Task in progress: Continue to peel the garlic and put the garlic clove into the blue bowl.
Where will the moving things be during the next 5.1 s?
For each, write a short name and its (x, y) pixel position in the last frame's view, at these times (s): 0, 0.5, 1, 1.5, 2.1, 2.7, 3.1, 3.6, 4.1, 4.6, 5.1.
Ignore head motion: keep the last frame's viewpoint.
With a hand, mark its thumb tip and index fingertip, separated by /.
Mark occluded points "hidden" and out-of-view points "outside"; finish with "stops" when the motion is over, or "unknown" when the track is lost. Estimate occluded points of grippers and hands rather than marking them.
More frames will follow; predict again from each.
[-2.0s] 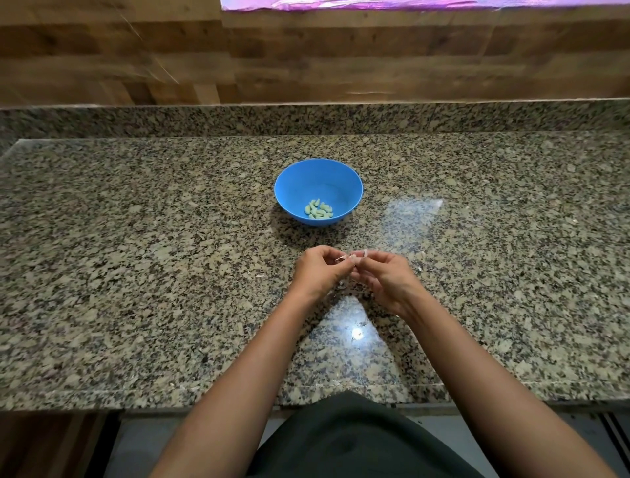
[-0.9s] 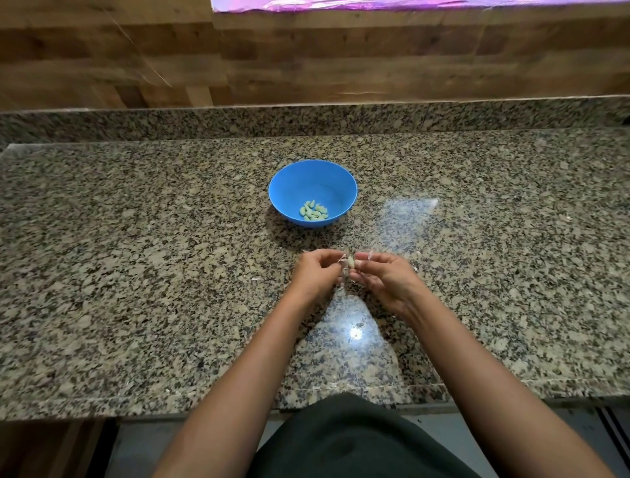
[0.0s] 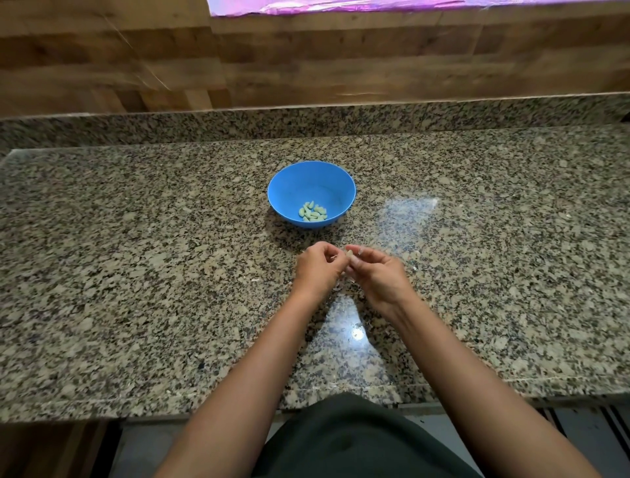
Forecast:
garlic clove: (349, 254) (358, 256) (355, 258) (354, 258) (352, 255) (349, 254) (352, 250) (362, 253) (360, 251) (373, 237) (371, 241)
left hand: (347, 252)/(343, 256) (356, 255)/(355, 251) (353, 255)/(354, 255) (352, 260)/(350, 260) (352, 255)/(350, 257) (350, 255)/(347, 257) (352, 247)/(346, 253) (348, 250)/(346, 252) (360, 250)/(353, 251) (342, 269)/(338, 270) (326, 267)/(327, 260)
right hand: (347, 259)/(343, 251) (359, 258)/(355, 251) (355, 258)/(352, 252) (356, 259)/(355, 255) (351, 260)/(350, 252) (347, 257)/(346, 252) (349, 252)/(346, 249) (362, 251)/(354, 249) (357, 250)/(353, 249) (371, 240)/(369, 241) (359, 275)/(368, 253)

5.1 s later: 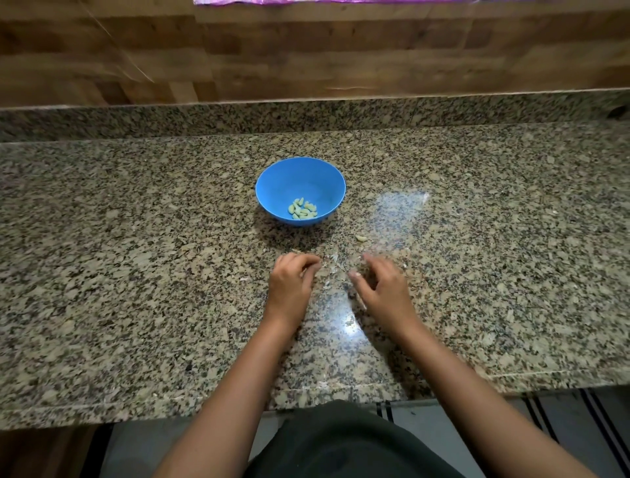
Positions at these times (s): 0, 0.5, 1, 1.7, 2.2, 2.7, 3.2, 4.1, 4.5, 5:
papery garlic skins with stem: (307, 254) (294, 258) (291, 261) (284, 277) (259, 285) (279, 317) (298, 312) (260, 301) (268, 309) (286, 323)
left hand: (316, 265)/(317, 259) (289, 268)/(285, 250) (272, 259)/(266, 243) (263, 263)/(294, 261) (229, 268)/(259, 256) (242, 306)/(266, 287) (273, 296)/(297, 278) (228, 290)/(247, 270) (238, 295)/(256, 278) (256, 310)/(275, 291)
right hand: (349, 273)/(358, 251) (299, 272)/(313, 238) (284, 281)/(316, 233) (279, 272)/(267, 257) (285, 292)/(307, 249) (339, 325)/(322, 311) (305, 316)/(297, 316) (290, 294)/(299, 247) (294, 287)/(290, 270) (329, 312)/(326, 310)

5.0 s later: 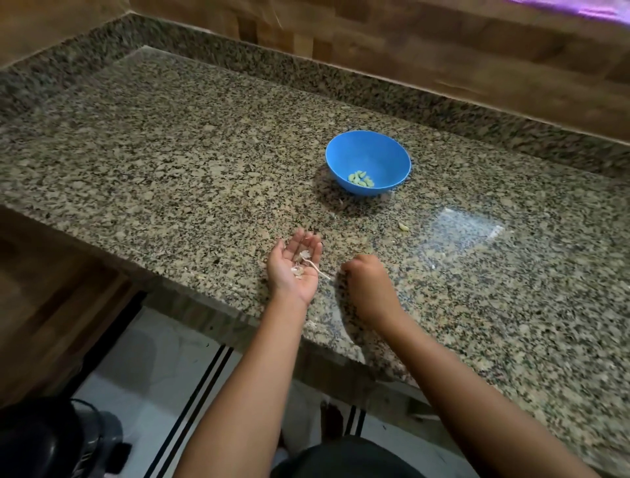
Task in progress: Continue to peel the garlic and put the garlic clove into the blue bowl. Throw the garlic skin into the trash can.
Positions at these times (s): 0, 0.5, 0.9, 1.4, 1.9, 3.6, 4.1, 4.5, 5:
papery garlic skins with stem: (303, 262) (294, 265) (264, 299) (273, 316) (242, 323) hidden hidden hidden hidden
left hand: (285, 242)/(306, 233) (280, 248)/(300, 247) (249, 278)/(267, 269) (254, 294)/(272, 284) (220, 306)/(238, 292) outside unknown
right hand: (343, 271)/(342, 270) (295, 253)/(289, 258) (310, 296)/(299, 295) (325, 329)/(320, 332) (274, 307)/(278, 312) outside unknown

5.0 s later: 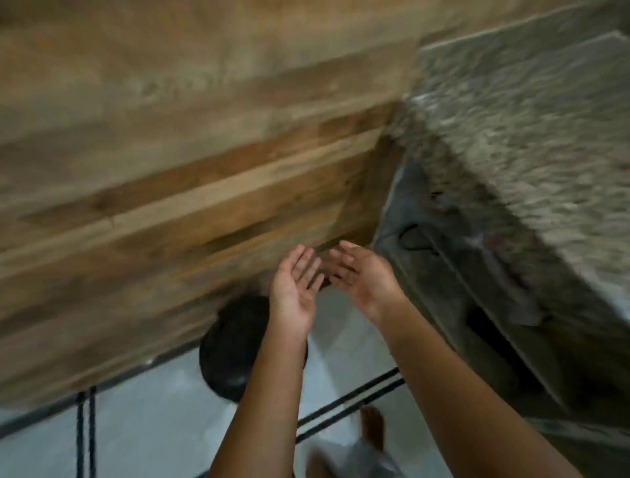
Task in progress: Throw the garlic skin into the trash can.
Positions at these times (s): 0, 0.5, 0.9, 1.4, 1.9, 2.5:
left hand: (297, 254)/(307, 247) outside outside outside outside outside
right hand: (345, 250)/(338, 243) outside outside outside outside unknown

